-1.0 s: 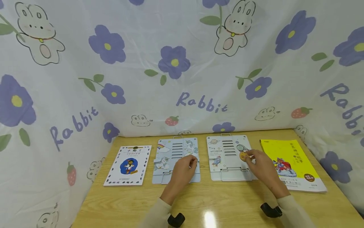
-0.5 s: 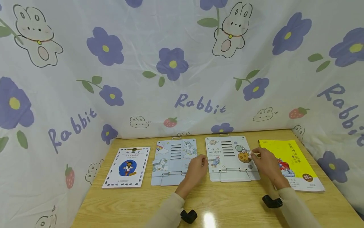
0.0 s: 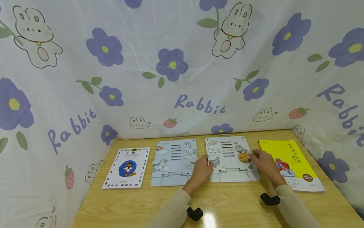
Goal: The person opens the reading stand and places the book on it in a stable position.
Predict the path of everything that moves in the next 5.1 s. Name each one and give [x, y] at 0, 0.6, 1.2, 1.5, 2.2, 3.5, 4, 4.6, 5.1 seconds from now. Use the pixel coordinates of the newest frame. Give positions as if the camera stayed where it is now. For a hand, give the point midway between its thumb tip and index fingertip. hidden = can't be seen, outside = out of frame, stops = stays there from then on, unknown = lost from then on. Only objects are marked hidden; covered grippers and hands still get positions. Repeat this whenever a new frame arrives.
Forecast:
left hand: [204, 157] [204, 156] [205, 154] [204, 152] [204, 145] [207, 134] [208, 131] [224, 129] [233, 145]
right hand: [245, 152] [247, 154] [249, 152] [250, 151] [249, 150] [236, 159] [231, 161] [230, 163] [229, 165]

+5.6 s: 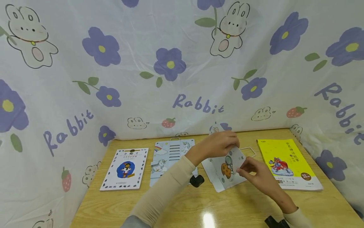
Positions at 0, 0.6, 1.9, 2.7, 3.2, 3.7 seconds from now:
right hand: [232, 168] [265, 154] [250, 152] [248, 151] [245, 146] [237, 150]

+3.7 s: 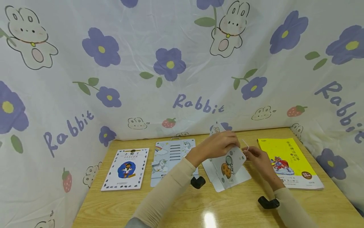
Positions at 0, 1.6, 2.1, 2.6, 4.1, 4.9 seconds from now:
left hand: [232, 146] [239, 147] [241, 149] [233, 139] [214, 132] [210, 131]

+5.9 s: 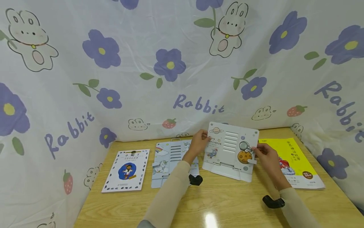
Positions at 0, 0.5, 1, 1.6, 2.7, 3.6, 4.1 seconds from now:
white astronaut-print reading stand: [230, 151] [229, 149] [226, 146] [223, 145] stops
left hand: [205, 135] [203, 137] [200, 137] [198, 136] [194, 130] [233, 148] [248, 165]
right hand: [246, 145] [245, 139] [241, 136] [238, 135] [243, 135] [280, 147] [300, 158]

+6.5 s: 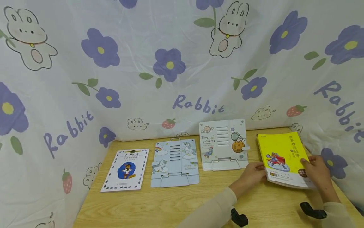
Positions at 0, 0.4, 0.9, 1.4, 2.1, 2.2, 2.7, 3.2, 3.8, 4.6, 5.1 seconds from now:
yellow book: [284, 159] [281, 152] [275, 145] [261, 136] [241, 124] [238, 122] [227, 116] [225, 118] [224, 122] stops
left hand: [260, 166] [258, 159] [249, 153] [236, 146] [217, 135] [214, 133] [206, 129] [203, 129] [202, 131] [202, 134] [202, 134]
right hand: [300, 158] [296, 151] [287, 145] [273, 138] [253, 133] [250, 134] [242, 132] [238, 132] [235, 134] stops

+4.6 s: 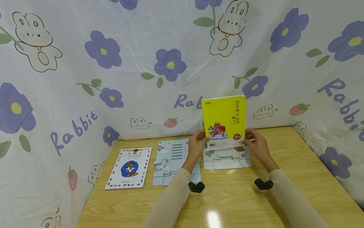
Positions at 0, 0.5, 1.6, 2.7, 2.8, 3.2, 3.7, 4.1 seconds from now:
yellow book: [225, 122] [224, 122] [225, 125] [226, 133] stops
left hand: [203, 133] [203, 133] [203, 133] [202, 133] [202, 134] [201, 135] [191, 135] [173, 137]
right hand: [237, 135] [237, 134] [237, 139] [239, 140] [239, 139] [239, 139] [238, 136] [216, 145]

